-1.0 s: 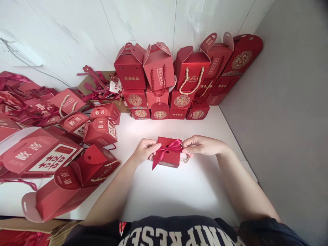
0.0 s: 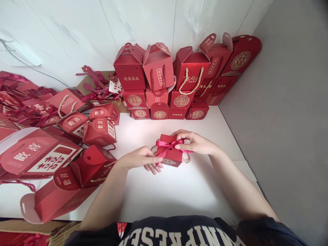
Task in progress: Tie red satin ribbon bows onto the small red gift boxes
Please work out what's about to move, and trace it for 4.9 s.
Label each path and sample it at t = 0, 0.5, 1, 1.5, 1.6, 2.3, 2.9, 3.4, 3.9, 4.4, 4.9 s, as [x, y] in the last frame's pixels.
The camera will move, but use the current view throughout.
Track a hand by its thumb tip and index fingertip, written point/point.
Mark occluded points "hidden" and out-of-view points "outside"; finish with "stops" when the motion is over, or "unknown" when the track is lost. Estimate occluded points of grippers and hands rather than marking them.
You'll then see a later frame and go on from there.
red gift box with satin bow: [170, 150] [169, 146] [169, 147] [161, 164] stops
small dark red box with gold emblem: [197, 111] [197, 111] [197, 111] [197, 111] [197, 111] [199, 111] [220, 104] [230, 108] stops
red box with gold lettering: [130, 69] [130, 69] [130, 69] [130, 69] [130, 69] [130, 69] [130, 69] [130, 69] [152, 72] [171, 69] [168, 69]
pinkish red box with red rope handle: [158, 68] [158, 68] [158, 68] [158, 68] [158, 68] [158, 68] [158, 68] [158, 68] [184, 70] [202, 68] [201, 68]
shiny red box with gold rope handle: [191, 70] [191, 70] [191, 70] [191, 70] [191, 70] [191, 70] [191, 70] [191, 70] [227, 67] [247, 61] [250, 58]
pinkish red box with gold emblem: [135, 100] [135, 100] [135, 100] [135, 100] [135, 100] [135, 100] [135, 100] [135, 100] [153, 103] [168, 101] [166, 100]
small pinkish red box with gold emblem: [140, 113] [140, 113] [140, 113] [140, 113] [140, 113] [140, 113] [140, 113] [140, 113] [154, 118] [167, 115] [166, 114]
small red box with round flap and gold emblem: [159, 112] [159, 112] [159, 112] [159, 112] [159, 112] [159, 112] [159, 112] [159, 112] [176, 117] [187, 114] [184, 114]
small pinkish red box with label: [157, 97] [157, 97] [157, 97] [157, 97] [157, 97] [157, 97] [157, 97] [157, 97] [178, 101] [192, 100] [189, 100]
dark red box with gold emblem: [181, 100] [181, 100] [181, 100] [181, 100] [181, 100] [181, 100] [181, 100] [181, 100] [203, 105] [215, 101] [214, 101]
small dark red box with gold text: [177, 114] [177, 114] [177, 114] [177, 114] [177, 114] [177, 114] [177, 114] [178, 113] [199, 119] [210, 114] [207, 114]
left hand: [163, 156]/[162, 168] [160, 148]/[157, 154] [158, 150]/[153, 154] [154, 160]/[153, 159] [154, 157]/[152, 157] [124, 111]/[122, 110] [126, 112]/[127, 108] [123, 108]/[130, 103] [146, 114]/[146, 107] [162, 113]/[158, 103] [161, 114]/[154, 105]
right hand: [177, 147]/[180, 147] [180, 140]/[183, 146] [179, 136]/[176, 142] [184, 126]/[176, 127] [183, 128]/[174, 128] [192, 113]/[206, 105] [207, 109]/[229, 103] [177, 112]/[190, 102] [191, 116]/[207, 109] [202, 113]/[221, 106] [202, 116]/[216, 107]

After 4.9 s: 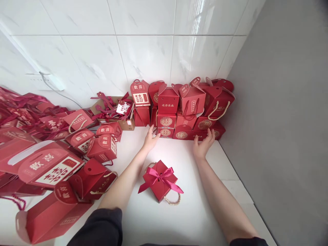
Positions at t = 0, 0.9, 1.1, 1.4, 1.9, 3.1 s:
large red double-happiness box: [45, 165] [53, 163] [86, 155] [132, 143] [254, 112] [245, 115]
left hand: [161, 133]/[155, 125] [64, 178]/[17, 160] unknown
right hand: [197, 136]/[209, 128] [186, 142]/[188, 134] [183, 140]/[185, 131] [157, 175]/[163, 130] [235, 127]/[268, 103] [225, 120]/[281, 109]

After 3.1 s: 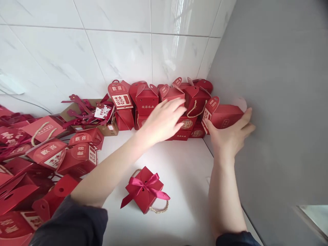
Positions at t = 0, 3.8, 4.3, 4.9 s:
large red double-happiness box: [223, 116] [211, 89] [212, 94] [212, 94]
dark red box with gold rope and emblem: [59, 193] [78, 189] [154, 158] [185, 149]
pinkish red double-happiness box with round flaps: [18, 229] [18, 229] [18, 229] [28, 230]
left hand: [180, 122]/[186, 110] [84, 191]/[75, 173] [117, 173]/[121, 153] [66, 218]/[51, 208]
right hand: [206, 122]/[252, 110] [202, 106]/[218, 94] [170, 141]/[168, 129] [171, 150]/[171, 143]

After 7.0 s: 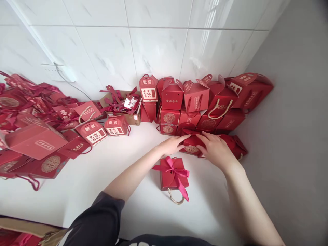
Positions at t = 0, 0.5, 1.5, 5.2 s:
pinkish red double-happiness box with round flaps: [195, 143] [212, 145] stops
small pink double-happiness box: [117, 126] [117, 126] [138, 130] [148, 121]
small pink double-happiness box: [92, 132] [96, 134] [125, 145] [149, 135]
pink double-happiness box with side label: [36, 139] [36, 139] [36, 139] [170, 138]
dark red box with gold text and red cord: [74, 145] [74, 145] [74, 145] [108, 143]
left hand: [184, 146]/[190, 134] [103, 122]/[89, 118] [131, 146]/[125, 134] [110, 144]/[100, 132]
right hand: [200, 144]/[198, 135] [196, 147]/[183, 137] [145, 140]/[138, 127] [178, 140]/[172, 132]

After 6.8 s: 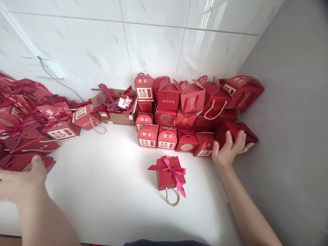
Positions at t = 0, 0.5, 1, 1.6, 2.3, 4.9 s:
dark red box with emblem and red cord: hidden [38, 165] [90, 146] [143, 162] [161, 137] [212, 130]
dark red box with gold rope and emblem: [33, 141] [33, 141] [33, 141] [33, 141] [33, 141] [75, 110]
right hand: [214, 141]/[225, 131] [198, 144]/[201, 134] [199, 143]/[204, 133] [146, 181]/[142, 151] [166, 156]/[164, 124] [243, 135]/[254, 111]

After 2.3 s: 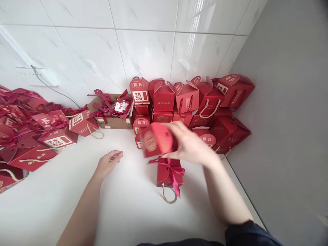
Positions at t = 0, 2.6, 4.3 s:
dark red box with emblem and red cord: [158, 139] [207, 129] [207, 129]
dark red box with gold rope and emblem: [30, 154] [70, 118] [188, 135]
left hand: [123, 154]/[123, 153] [87, 127]/[56, 110] unknown
right hand: [164, 158]/[160, 126] [235, 133]/[243, 110] [201, 131]/[198, 123]

